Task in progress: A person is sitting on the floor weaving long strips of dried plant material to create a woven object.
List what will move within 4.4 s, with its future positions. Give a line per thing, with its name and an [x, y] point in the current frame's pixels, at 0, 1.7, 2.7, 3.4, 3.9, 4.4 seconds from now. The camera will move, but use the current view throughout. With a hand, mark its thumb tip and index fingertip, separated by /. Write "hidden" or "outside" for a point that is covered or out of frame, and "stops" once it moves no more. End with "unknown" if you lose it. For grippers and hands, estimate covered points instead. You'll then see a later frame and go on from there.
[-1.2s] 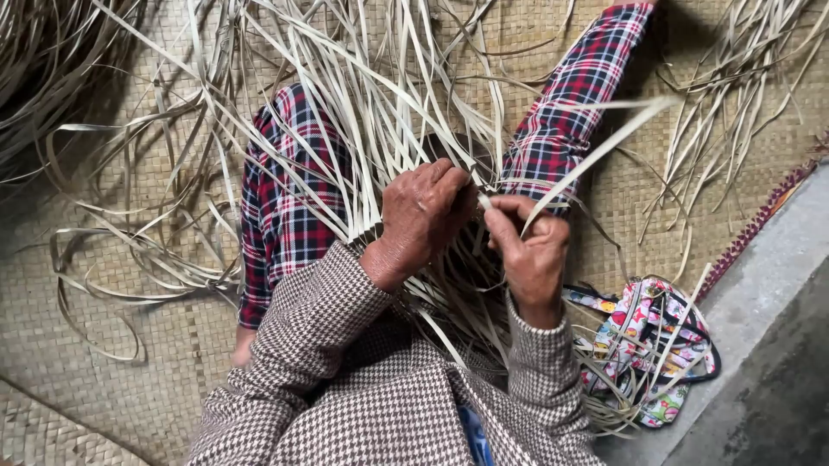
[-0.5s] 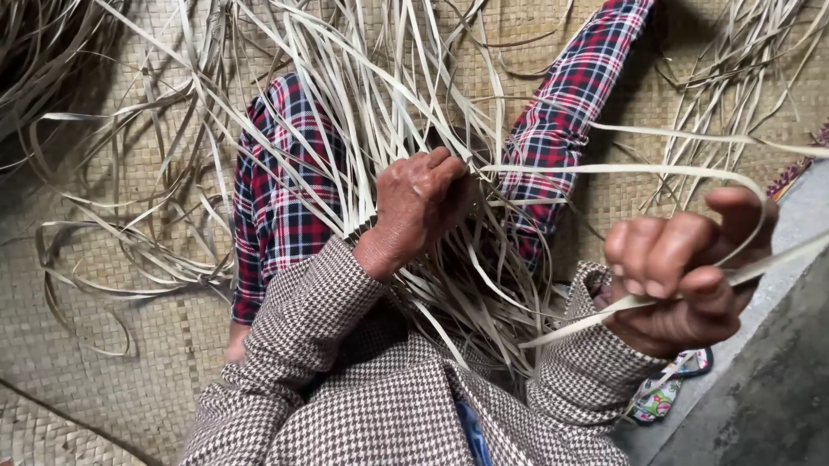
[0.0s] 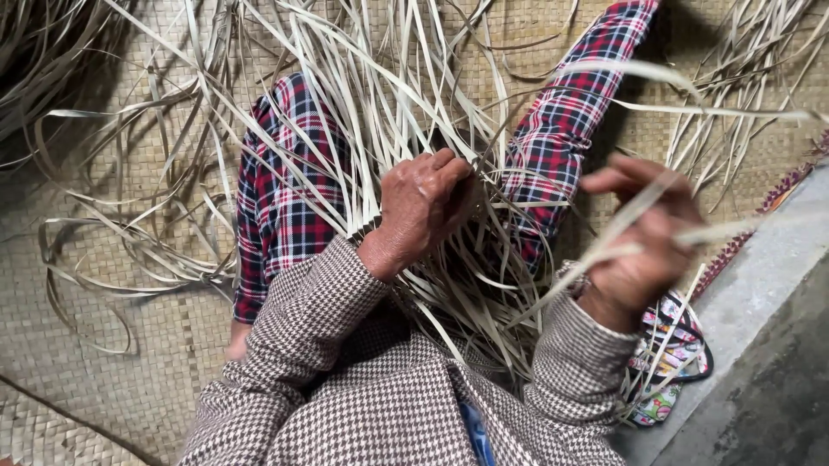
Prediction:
partly woven piece of dried plant strips: [427, 214] [429, 215] [433, 218] [444, 218] [446, 212] [444, 205]
left hand: [482, 175]/[464, 181] [477, 189]/[462, 191] [474, 199]/[461, 174] [487, 141]/[503, 85] unknown
right hand: [643, 205]/[642, 178] [740, 410]/[710, 409] [478, 192]/[479, 177] [478, 197]/[480, 192] [490, 195]/[491, 198] [494, 187]/[491, 189]

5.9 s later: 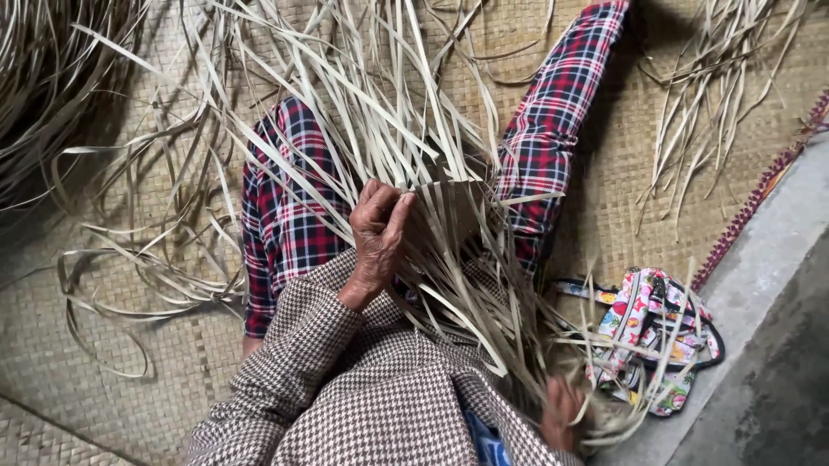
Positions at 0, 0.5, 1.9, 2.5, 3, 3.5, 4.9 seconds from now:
partly woven piece of dried plant strips: [443, 201] [444, 207] [453, 220] [424, 214] [429, 210] [439, 219] [409, 194]
left hand: [411, 195]/[411, 201] [426, 199]/[419, 211] [437, 209]/[433, 213] [242, 206]/[244, 194] [223, 149]/[209, 123] [229, 127]/[204, 96] [221, 201]/[218, 197]
right hand: [553, 387]/[557, 378] [693, 434]/[686, 424] [402, 294]/[444, 245] [434, 292]/[456, 247] [471, 285]/[479, 267] [478, 236]/[536, 196] [479, 240]/[482, 202]

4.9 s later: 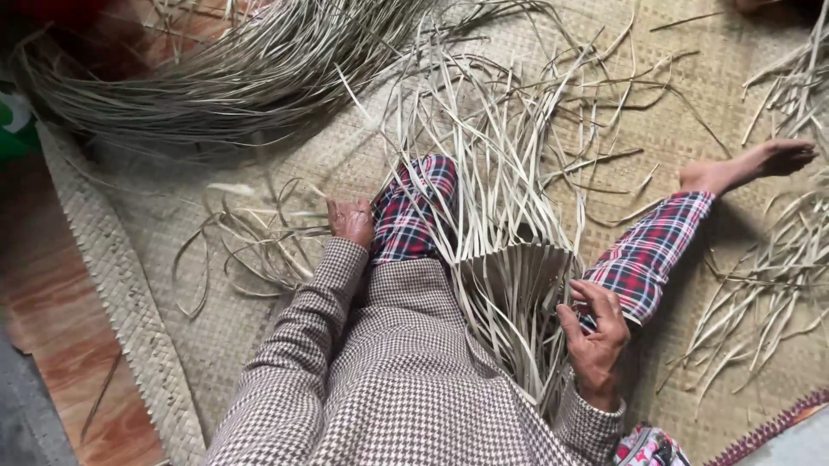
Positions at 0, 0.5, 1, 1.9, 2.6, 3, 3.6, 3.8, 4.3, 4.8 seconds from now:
long dried plant strip: [304, 215] [378, 183] [341, 176] [352, 210] [408, 274] [468, 279] [470, 285] [472, 279] [536, 341] [542, 290]
left hand: [363, 212]/[361, 208] [370, 199]/[369, 212] [331, 167]/[333, 157] [362, 231]/[358, 234] [477, 274]/[476, 277] [462, 277]/[466, 271] [459, 270]/[459, 266] [461, 274]/[456, 271] [451, 272]/[442, 272] [461, 290]/[451, 290]
right hand: [559, 309]/[574, 282] [556, 309]/[560, 281] [530, 306]/[530, 285] [496, 318]/[493, 292] [486, 279]/[469, 276] [535, 277]/[531, 280] [471, 287]/[470, 262] [486, 282]/[473, 282] [598, 318]/[614, 290] [483, 295]/[473, 288]

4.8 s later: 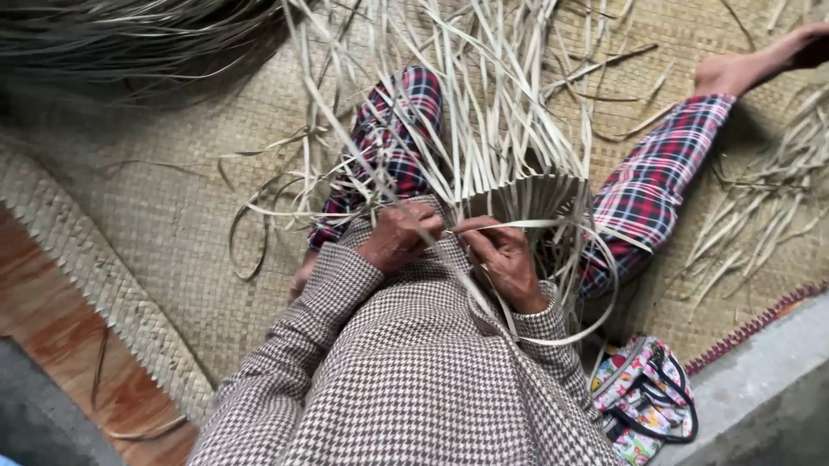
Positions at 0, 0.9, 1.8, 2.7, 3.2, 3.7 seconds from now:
long dried plant strip: [531, 224] [575, 325] [591, 244] [527, 253] [538, 241] [633, 218]
left hand: [443, 231]/[432, 231] [470, 277]/[462, 272] [488, 209]/[487, 213] [573, 270]/[576, 225] [532, 222]/[546, 233] [478, 192]/[499, 215]
right hand: [467, 237]/[456, 230] [716, 272]/[701, 269] [672, 252]/[667, 237] [565, 249]/[553, 249] [547, 265]/[536, 261] [645, 279]/[632, 275]

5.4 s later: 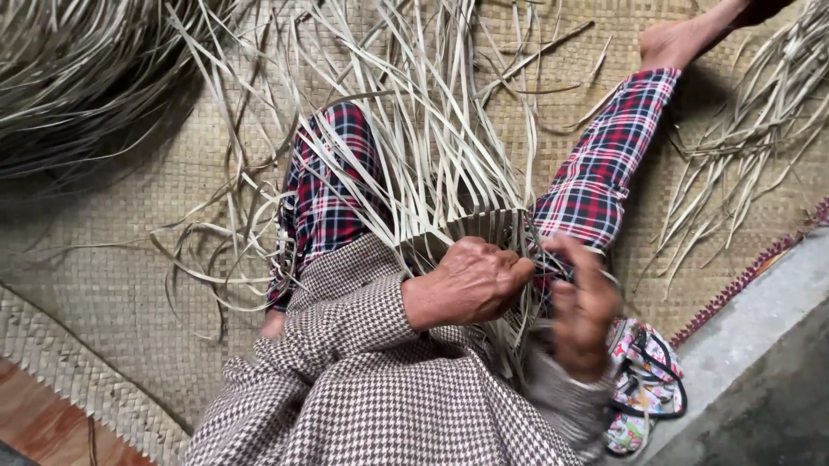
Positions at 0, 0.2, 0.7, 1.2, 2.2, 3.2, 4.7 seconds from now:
partly woven piece of dried plant strips: [466, 230] [465, 226] [461, 219] [456, 216] [473, 212] [471, 216] [460, 218]
long dried plant strip: [534, 259] [496, 254] [352, 178] [314, 197] [477, 199] [479, 200] [491, 202]
left hand: [512, 269]/[507, 278] [477, 248]/[473, 260] [239, 162]/[210, 178] [13, 161]/[41, 206] [461, 205]/[458, 201] [458, 202]/[455, 204] [453, 208]/[451, 206]
right hand: [569, 277]/[566, 237] [495, 268]/[500, 257] [542, 197]/[544, 197] [514, 199]/[516, 197] [498, 195]/[501, 193] [493, 194]/[502, 196] [464, 240]/[472, 234]

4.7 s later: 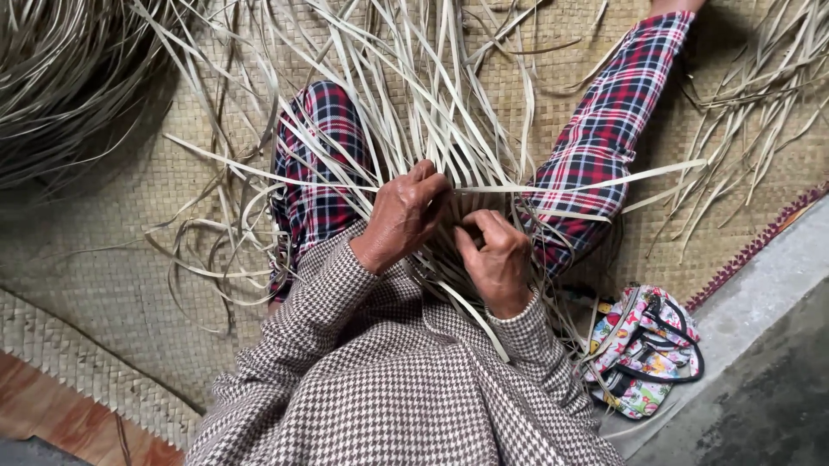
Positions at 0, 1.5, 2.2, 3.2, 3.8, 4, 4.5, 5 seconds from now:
partly woven piece of dried plant strips: [453, 207] [454, 207] [442, 199] [450, 196] [463, 195] [463, 191] [471, 202] [466, 207]
long dried plant strip: [486, 189] [480, 191] [481, 183] [489, 178] [497, 175] [498, 171] [493, 185] [476, 192]
left hand: [446, 197]/[443, 195] [450, 193]/[442, 197] [452, 181]/[448, 186] [461, 174]/[458, 177] [467, 175]/[462, 188] [469, 172]/[462, 182] [469, 188]/[465, 192] [450, 183]/[461, 184]
right hand: [460, 230]/[467, 223] [571, 101]/[550, 87] [412, 230]/[405, 223] [401, 245]/[395, 252] [662, 275]/[647, 274] [699, 314]/[712, 320] [529, 188]/[528, 179] [497, 191]/[497, 188]

